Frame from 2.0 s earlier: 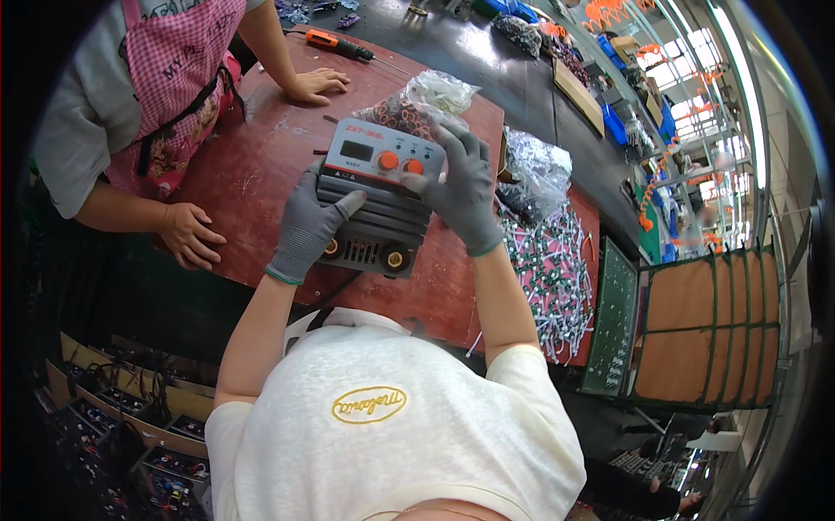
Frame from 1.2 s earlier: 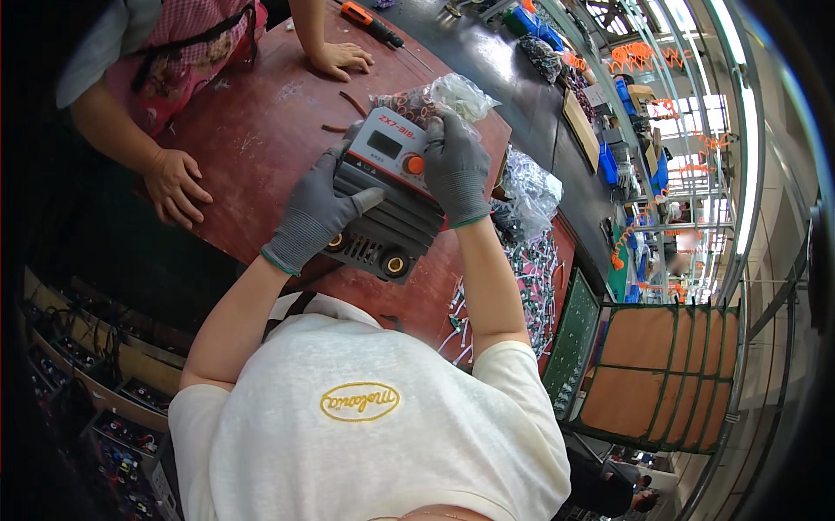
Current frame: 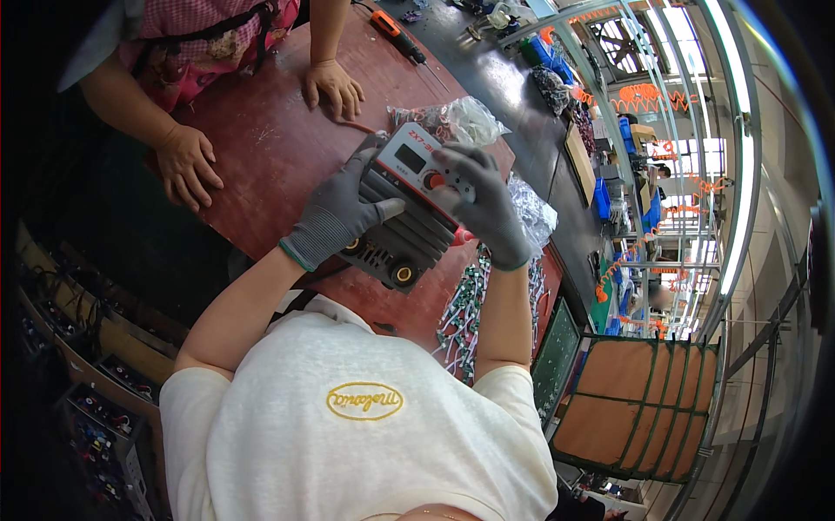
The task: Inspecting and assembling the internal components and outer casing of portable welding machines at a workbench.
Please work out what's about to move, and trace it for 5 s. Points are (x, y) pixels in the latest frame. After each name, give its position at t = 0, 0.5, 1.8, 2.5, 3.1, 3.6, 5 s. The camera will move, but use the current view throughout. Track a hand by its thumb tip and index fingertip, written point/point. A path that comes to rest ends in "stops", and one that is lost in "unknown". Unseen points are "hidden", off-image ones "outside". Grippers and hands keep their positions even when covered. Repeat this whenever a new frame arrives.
open grey portable welding machine: (406, 208) (406, 208) (400, 205) (400, 206) (396, 215) (360, 218) (335, 209)
right hand: (444, 180)/(443, 150) (439, 195)/(443, 171) (421, 187)/(454, 148) (427, 193)/(443, 170) (457, 210)/(443, 208) (363, 254)/(390, 255) (403, 248)/(423, 216)

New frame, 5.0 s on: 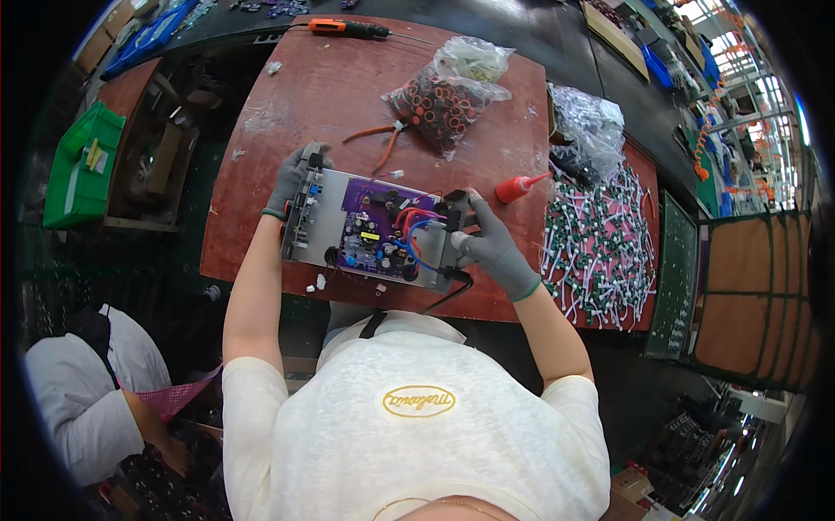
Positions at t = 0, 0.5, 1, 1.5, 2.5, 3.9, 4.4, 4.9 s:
open grey portable welding machine: (377, 228) (379, 227) (393, 194) (388, 195) (419, 247) (413, 242) stops
left hand: (311, 145)/(325, 152) (306, 159)/(312, 158) (276, 193)/(287, 182) (305, 184)/(314, 183) (367, 152)/(384, 152) (359, 154)/(376, 153) stops
right hand: (454, 238)/(464, 191) (476, 201)/(460, 193) (446, 149)/(426, 154) (389, 140)/(374, 146) (472, 225)/(476, 214) (440, 178)/(447, 167) (435, 178)/(442, 168) (433, 181)/(452, 171)

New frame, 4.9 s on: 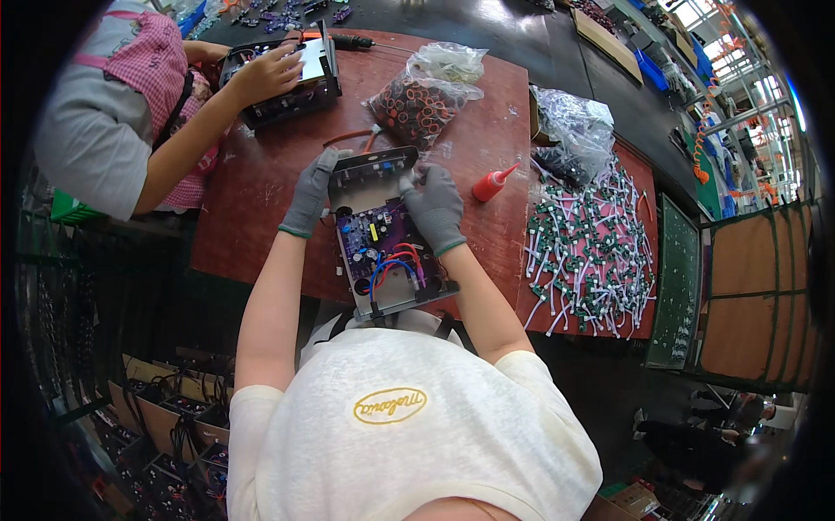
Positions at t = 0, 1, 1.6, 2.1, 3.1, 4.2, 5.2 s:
left hand: (330, 152)/(349, 153) (327, 152)/(346, 154) (326, 153)/(347, 155) (328, 155)/(346, 157) (327, 155)/(348, 157) (386, 177)/(376, 145) (304, 170)/(302, 162)
right hand: (404, 178)/(424, 169) (414, 171)/(411, 187) (399, 178)/(402, 189) (399, 178)/(404, 187) (398, 181)/(406, 191) (402, 175)/(405, 137) (429, 180)/(433, 156)

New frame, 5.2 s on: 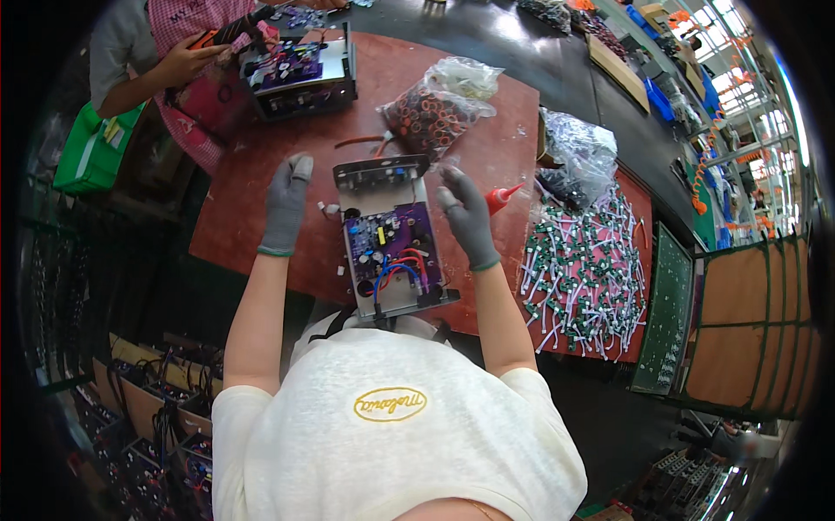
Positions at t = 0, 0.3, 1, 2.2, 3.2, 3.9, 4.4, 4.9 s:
left hand: (316, 168)/(314, 159) (334, 219)/(338, 215) (345, 231)/(347, 220) (345, 239)/(348, 229) (339, 197)/(327, 179) (363, 177)/(358, 150) (385, 190)/(379, 145) (385, 187)/(380, 149)
right hand: (437, 191)/(443, 168) (432, 211)/(433, 193) (378, 203)/(370, 189) (309, 200)/(311, 195) (382, 185)/(390, 185) (398, 185)/(403, 191) (396, 194)/(405, 196) (397, 193)/(405, 198)

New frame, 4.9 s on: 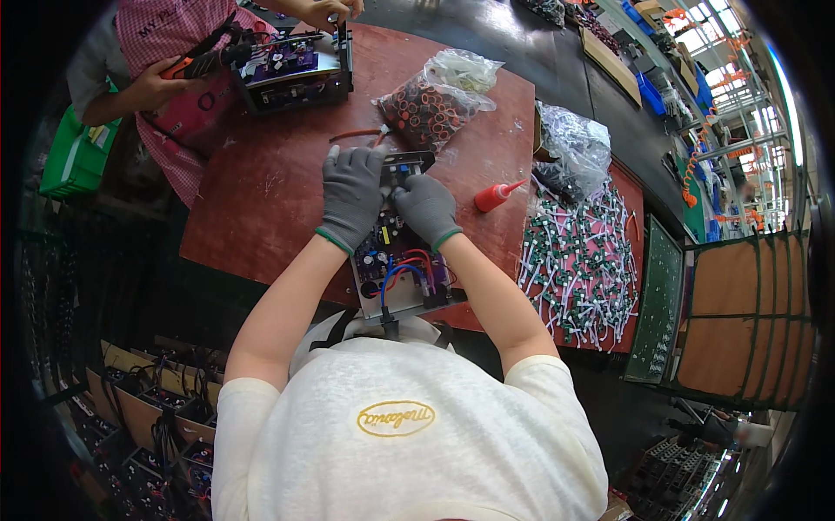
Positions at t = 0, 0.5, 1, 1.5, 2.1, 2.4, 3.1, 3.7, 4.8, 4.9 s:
left hand: (384, 183)/(380, 144) (385, 182)/(381, 145) (384, 177)/(380, 145) (382, 181)/(381, 146) (386, 183)/(382, 148) (387, 182)/(381, 148) (388, 179)/(380, 149) (341, 207)/(340, 197) (363, 180)/(361, 163) (370, 181)/(369, 160)
right hand: (397, 189)/(404, 194) (397, 188)/(403, 197) (394, 187)/(403, 195) (413, 184)/(431, 154) (400, 183)/(424, 138) (400, 178)/(424, 139) (398, 178)/(421, 137) (381, 197)/(376, 184) (374, 217)/(368, 201) (388, 199)/(385, 183)

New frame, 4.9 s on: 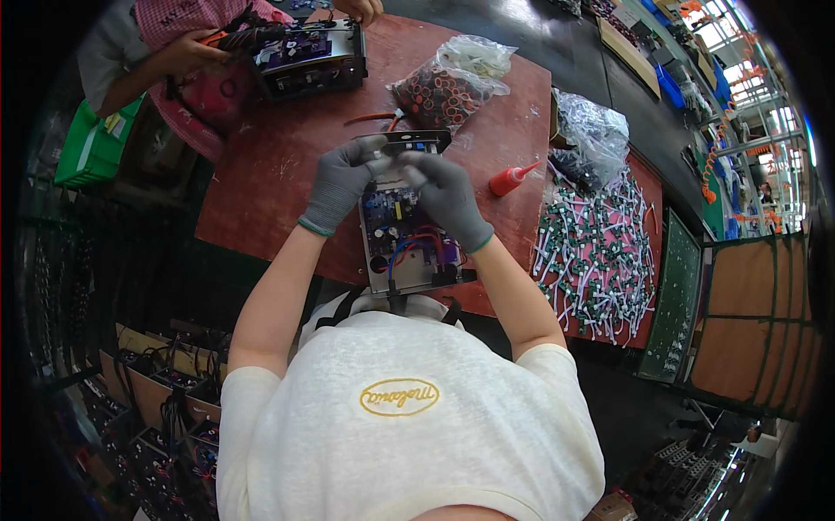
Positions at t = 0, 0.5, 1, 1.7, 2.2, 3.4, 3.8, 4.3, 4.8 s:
left hand: (382, 161)/(381, 141) (385, 163)/(386, 138) (393, 167)/(388, 161) (393, 153)/(396, 123) (396, 151)/(399, 126) (399, 152)/(400, 128) (398, 154)/(401, 127) (398, 150)/(402, 128) (358, 156)/(348, 133)
right hand: (399, 178)/(396, 163) (410, 155)/(403, 153) (412, 159)/(405, 155) (404, 159)/(404, 162) (402, 161)/(412, 164) (402, 161)/(411, 162) (401, 160)/(413, 158) (402, 153)/(412, 158) (433, 143)/(437, 124)

